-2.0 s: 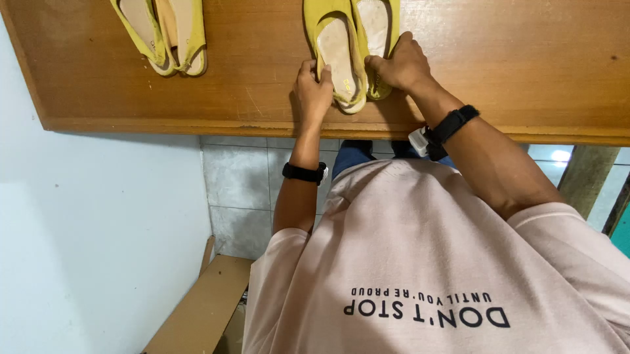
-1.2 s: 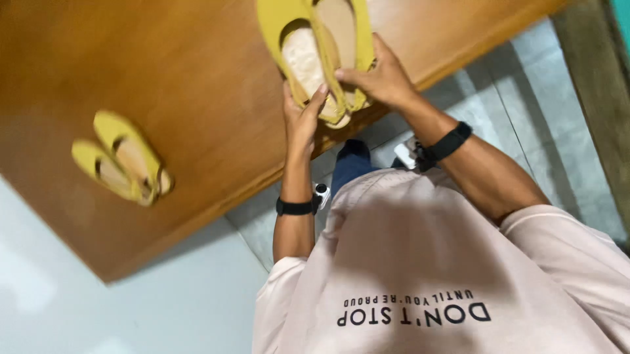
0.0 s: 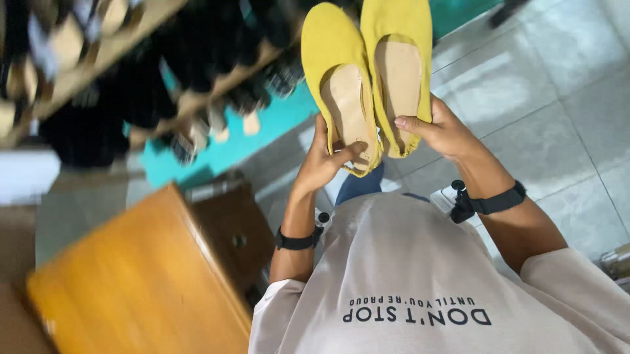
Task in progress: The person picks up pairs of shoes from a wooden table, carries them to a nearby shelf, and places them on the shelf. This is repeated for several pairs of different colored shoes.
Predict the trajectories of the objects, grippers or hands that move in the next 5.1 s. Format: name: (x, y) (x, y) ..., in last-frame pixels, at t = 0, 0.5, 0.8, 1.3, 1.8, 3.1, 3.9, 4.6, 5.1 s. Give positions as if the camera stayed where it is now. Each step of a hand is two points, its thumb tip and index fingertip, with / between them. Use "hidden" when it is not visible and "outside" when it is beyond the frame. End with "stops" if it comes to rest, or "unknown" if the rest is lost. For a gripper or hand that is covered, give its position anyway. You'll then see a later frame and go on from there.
yellow slingback flat: (341, 88) outside outside outside outside hidden hidden hidden hidden
yellow slingback flat: (399, 71) outside outside outside outside hidden hidden hidden hidden
left hand: (358, 148)/(341, 108) (442, 33)/(437, 3) outside outside outside (319, 213)/(311, 208) outside outside outside
right hand: (398, 121)/(394, 93) (506, 8)/outside outside outside outside (354, 85)/(349, 86) (200, 304)/(200, 308) outside outside

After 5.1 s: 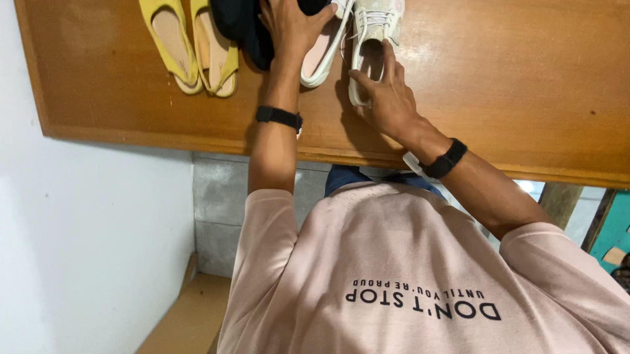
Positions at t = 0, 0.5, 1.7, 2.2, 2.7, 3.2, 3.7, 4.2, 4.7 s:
white lace-up sneaker: (326, 41) hidden (426, 48) (452, 67) (452, 67) (482, 48) (508, 81) stops
white lace-up sneaker: (374, 44) (452, 44) (475, 74) (473, 83) (475, 68) (523, 79) (552, 92) stops
black loafer with gold embroidery: hidden hidden (388, 11) (388, 11) (384, 11) (385, 9) (401, 32) (385, 45) (385, 56)
black loafer with silver pattern: hidden hidden (519, 14) (519, 14) (519, 14) (519, 14) (519, 14) (469, 48) (446, 62)
right hand: (359, 113)/(350, 74) (427, 92)/(429, 57) (484, 97)/(496, 74) (477, 105)/(530, 56) (481, 87)/(494, 59) (459, 100)/(463, 78) (461, 78)/(476, 57) (438, 82)/(453, 64) (421, 104)/(436, 83)

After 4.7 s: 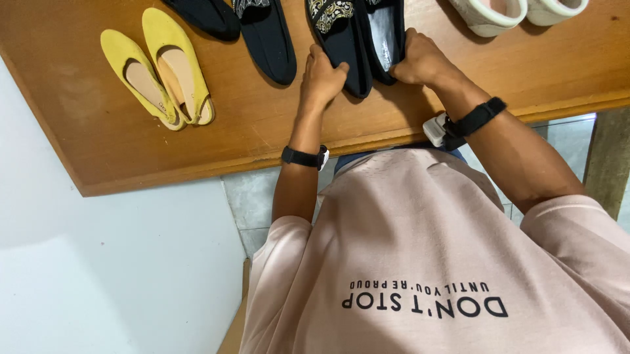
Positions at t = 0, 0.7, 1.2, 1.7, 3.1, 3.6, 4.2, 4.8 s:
black loafer with gold embroidery: (340, 34) (340, 49) (346, 53) (376, 65) outside outside outside outside
black loafer with silver pattern: (384, 31) (380, 53) (397, 71) (452, 99) outside outside outside outside
left hand: (345, 65)/(320, 51) (348, 81)/(319, 58) (356, 75)/(336, 48) (392, 91)/(370, 62) outside outside outside outside
right hand: (395, 72)/(406, 44) (396, 84)/(400, 53) (400, 84)/(403, 43) (427, 95)/(438, 61) outside outside outside outside

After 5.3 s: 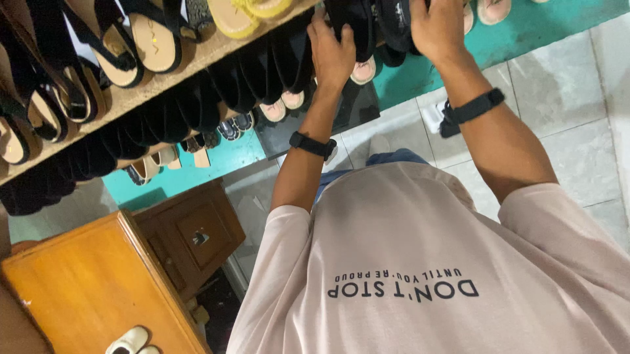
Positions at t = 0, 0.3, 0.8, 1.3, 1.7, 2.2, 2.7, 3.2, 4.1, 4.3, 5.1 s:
black loafer with silver pattern: (396, 32) (387, 35) (371, 39) hidden hidden hidden hidden hidden hidden hidden hidden
left hand: (346, 27)/(319, 6) (350, 30)/(322, 7) (315, 80)/(306, 60) (199, 210)/(196, 201) (166, 304)/(166, 296) outside outside outside outside outside outside

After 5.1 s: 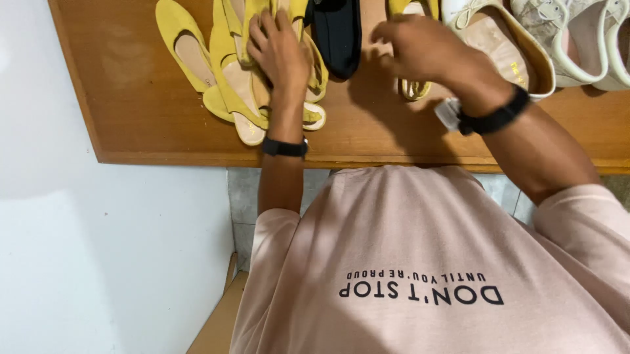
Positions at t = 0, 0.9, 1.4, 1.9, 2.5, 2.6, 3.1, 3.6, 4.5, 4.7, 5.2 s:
black loafer with silver pattern: (337, 31) (374, 32) (376, 46) (392, 76) (392, 76) (392, 76) (406, 99) (416, 94) outside outside outside
yellow slingback flat: (268, 22) (180, 28) (197, 36) (197, 36) (197, 36) (197, 36) (197, 36) (197, 36) hidden hidden hidden
black loafer with gold embroidery: hidden (297, 10) (297, 10) (315, 26) (337, 44) (339, 53) (350, 63) (367, 93) outside outside outside
left hand: (305, 41)/(283, 8) (180, 55)/(167, 44) (262, 43)/(238, 24) (256, 83)/(251, 78) (335, 96)/(333, 101) (339, 95)/(337, 103) (353, 111)/(334, 97) (361, 140)/(344, 122) (562, 209)/(593, 181) outside outside
right hand: (385, 61)/(375, 39) (394, 73)/(401, 66) (386, 94)/(391, 84) unknown

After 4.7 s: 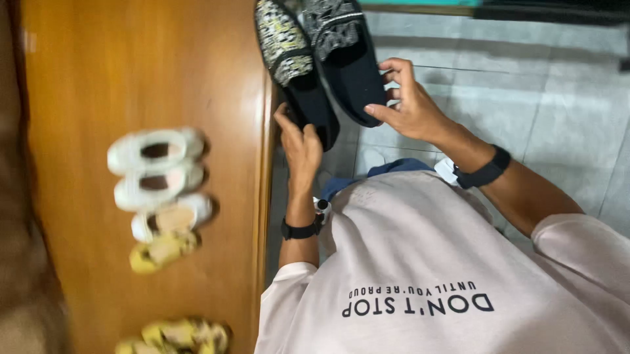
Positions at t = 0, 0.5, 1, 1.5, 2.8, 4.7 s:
black loafer with silver pattern: (345, 57) outside outside outside outside hidden
black loafer with gold embroidery: (295, 71) outside outside outside outside hidden
left hand: (305, 129)/(284, 106) outside outside outside outside outside
right hand: (368, 111)/(382, 69) (577, 10)/outside outside outside outside outside

